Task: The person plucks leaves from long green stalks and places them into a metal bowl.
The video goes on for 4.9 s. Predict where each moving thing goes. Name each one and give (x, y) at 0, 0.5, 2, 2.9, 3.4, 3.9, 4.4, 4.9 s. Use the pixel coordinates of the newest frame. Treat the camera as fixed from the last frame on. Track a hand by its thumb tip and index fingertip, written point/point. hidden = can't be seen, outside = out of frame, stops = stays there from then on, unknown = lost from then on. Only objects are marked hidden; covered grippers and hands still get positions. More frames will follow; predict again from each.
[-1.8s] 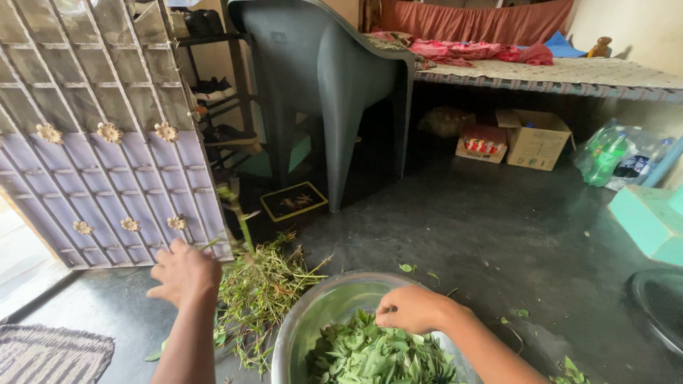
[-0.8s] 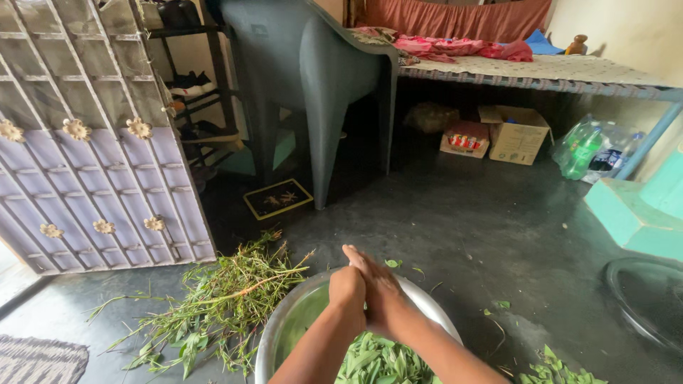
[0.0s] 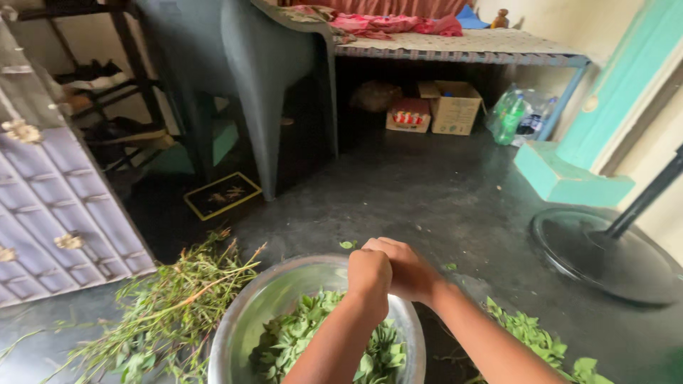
leafy green stalk with forked stem: hidden (440, 323) (426, 289) (382, 268) (372, 282) (343, 278) (344, 270) (346, 270)
left hand: (382, 259)/(386, 255) (422, 233)/(424, 236) (363, 264)/(372, 267) (362, 250)/(366, 249) (364, 251)/(362, 237) (332, 230)/(335, 225) (337, 226)/(339, 222) (337, 226)/(340, 224)
right hand: (365, 269)/(362, 256) (420, 290)/(421, 286) (426, 248)/(433, 245) (400, 254)/(398, 242) (373, 259)/(372, 252) (383, 255)/(382, 245) (377, 242)/(371, 243) (366, 246)/(356, 241)

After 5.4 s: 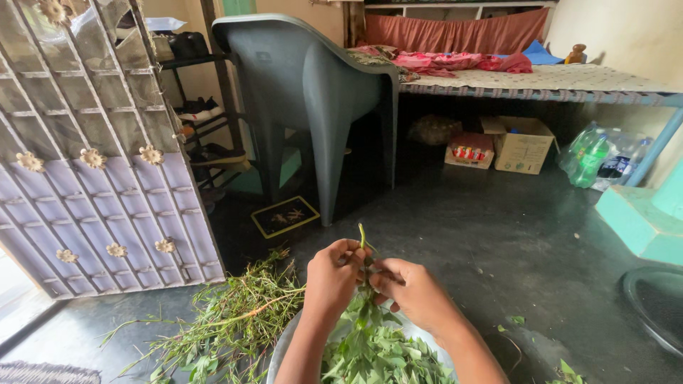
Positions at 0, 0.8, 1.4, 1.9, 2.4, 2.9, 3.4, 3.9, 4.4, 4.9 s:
leafy green stalk with forked stem: (366, 292) (358, 293) (366, 292) (374, 290) (372, 291) (355, 291) (359, 293) (360, 293) (358, 296) (345, 294)
left hand: (361, 251)/(366, 251) (352, 248)/(354, 251) (358, 249)/(360, 251) (380, 250)/(372, 250) (374, 262)/(378, 265) (363, 253)/(369, 262) (373, 260)/(362, 258) (367, 257)/(371, 258) (369, 258)/(372, 265) (349, 243)/(358, 262)
right hand: (373, 278)/(368, 270) (376, 285)/(370, 286) (366, 286)/(374, 281) (389, 274)/(374, 277) (382, 277)/(372, 284) (389, 292)/(383, 301) (367, 299)/(363, 297) (369, 285)/(358, 294) (364, 301)/(362, 309) (388, 278)/(383, 289)

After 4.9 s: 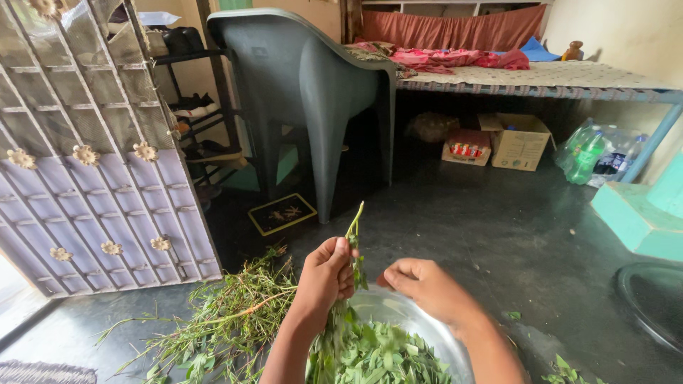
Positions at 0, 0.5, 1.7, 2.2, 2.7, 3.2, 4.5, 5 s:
leafy green stalk with forked stem: (341, 290) (345, 289) (351, 290) (350, 284) (362, 282) (358, 278) (355, 278) (365, 272)
left hand: (345, 239)/(355, 257) (369, 252)/(368, 255) (369, 249)/(372, 263) (354, 239)/(374, 251) (377, 255)/(372, 256) (357, 247)/(359, 259) (357, 246)/(358, 253) (378, 257)/(365, 260)
right hand: (385, 273)/(380, 284) (383, 268)/(374, 277) (375, 296)/(377, 306) (365, 287)/(362, 299) (371, 275)/(359, 277) (370, 269)/(366, 285) (374, 283)/(368, 282) (379, 267)/(366, 272)

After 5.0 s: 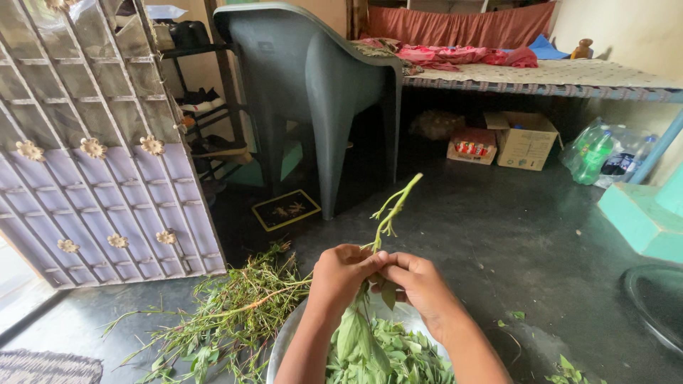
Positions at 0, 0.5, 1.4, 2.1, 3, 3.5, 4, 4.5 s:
leafy green stalk with forked stem: (370, 269) (363, 267) (356, 263) (360, 265) (341, 256) (342, 257) (348, 259) (347, 259)
lobed green leaf: hidden hidden hidden hidden hidden (377, 264) (395, 263) (389, 255)
left hand: (384, 254)/(371, 257) (369, 251)/(368, 259) (358, 248)/(357, 258) (364, 256)/(356, 252) (344, 249)/(338, 251) (343, 252)/(337, 250) (351, 255)/(344, 254) (347, 254)/(342, 253)
right hand: (385, 264)/(371, 268) (368, 275)/(366, 289) (364, 280)/(369, 290) (366, 286)/(362, 287) (350, 305)/(349, 312) (352, 284)/(355, 279) (359, 282)/(352, 281) (361, 282)/(356, 284)

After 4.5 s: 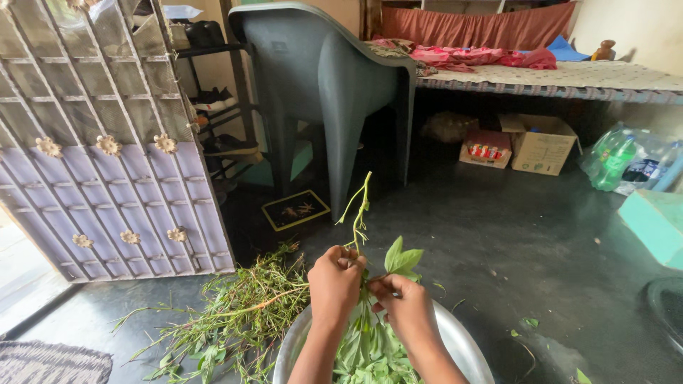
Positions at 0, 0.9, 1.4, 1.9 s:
leafy green stalk with forked stem: (359, 262) (328, 263) (358, 266) (354, 268)
lobed green leaf: (401, 260) (380, 263) hidden hidden
left hand: (359, 258)/(353, 256) (332, 262)/(328, 262) (363, 266)/(362, 268) (359, 264)/(357, 268)
right hand: (373, 286)/(367, 288) (389, 280)/(383, 278) (398, 279)/(393, 274) (386, 289)/(381, 288)

